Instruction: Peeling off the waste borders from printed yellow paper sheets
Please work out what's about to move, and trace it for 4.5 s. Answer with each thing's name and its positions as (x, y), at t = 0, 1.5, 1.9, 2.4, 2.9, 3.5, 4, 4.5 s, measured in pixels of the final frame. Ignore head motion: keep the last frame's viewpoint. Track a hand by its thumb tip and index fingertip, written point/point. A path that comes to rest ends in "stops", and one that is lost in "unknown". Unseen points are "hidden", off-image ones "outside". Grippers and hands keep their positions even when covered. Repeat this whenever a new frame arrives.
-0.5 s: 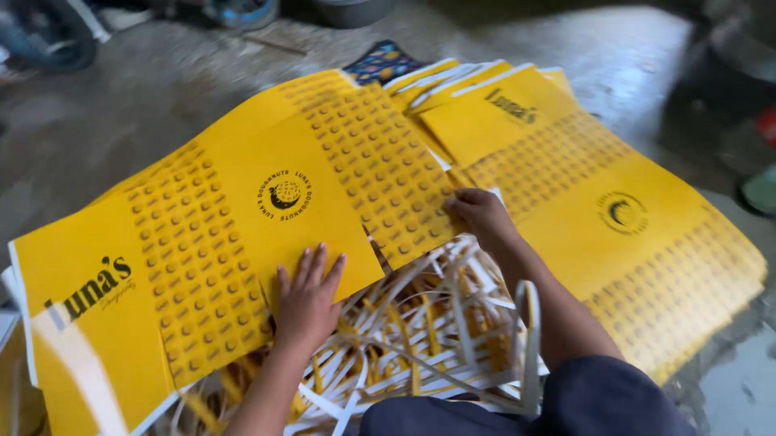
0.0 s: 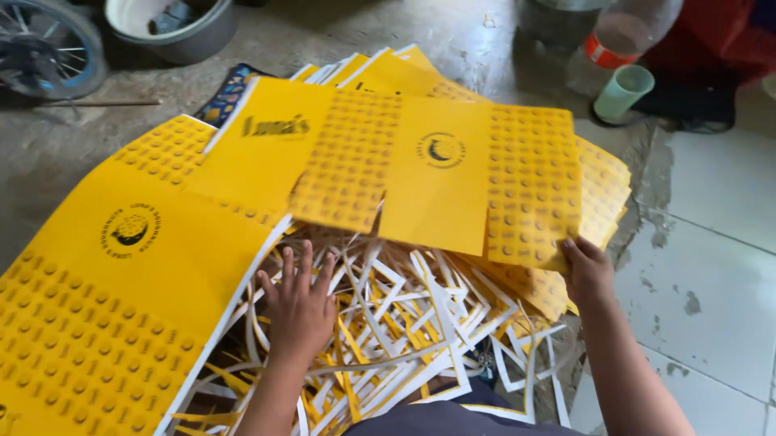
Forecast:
yellow printed sheet with white border: (109, 285) (109, 285) (109, 285) (135, 308) (106, 313) (45, 359) (117, 328) (137, 306)
white paper border strip: hidden outside (246, 429) outside outside outside outside outside
left hand: (332, 299)/(332, 257) outside outside outside outside outside outside outside
right hand: (565, 236)/(573, 234) (431, 175)/(442, 142) (167, 346)/(117, 316) (178, 431)/(137, 421) outside/(119, 433) outside (201, 380)/(178, 356) outside

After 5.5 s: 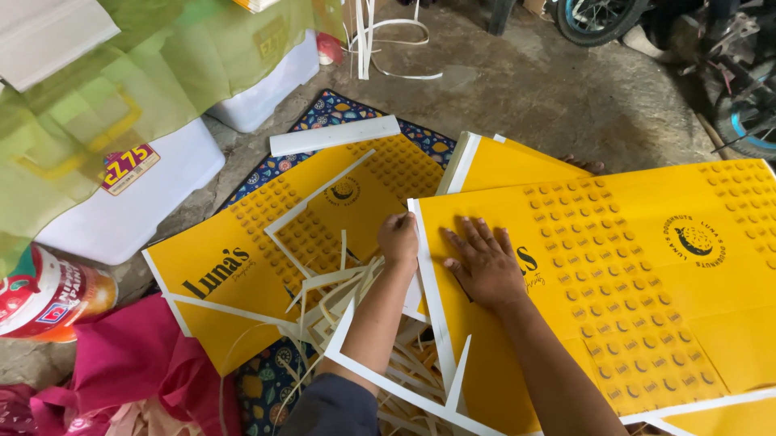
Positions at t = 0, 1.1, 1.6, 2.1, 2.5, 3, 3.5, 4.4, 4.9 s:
yellow printed sheet with white border: (616, 294) (649, 325) (655, 326) (655, 326) (662, 327) (669, 339) (667, 329) (673, 327) (673, 325)
white paper border strip: (382, 381) (391, 383) (396, 377) (392, 385) outside outside outside outside outside
left hand: (412, 215)/(411, 214) (452, 203)/(450, 202) (451, 210)/(449, 213) (441, 209)/(443, 211) (461, 266)/(451, 249) (463, 289)/(444, 275) (459, 289)/(457, 286) (466, 338)/(463, 343) (465, 337)/(466, 344)
right hand: (441, 259)/(444, 230) (471, 255)/(486, 227) (459, 252)/(469, 220) (465, 246)/(472, 220) (481, 235)/(485, 211) (505, 295)/(510, 268) (502, 296)/(507, 270) (508, 279)/(514, 255) (512, 280)/(516, 255)

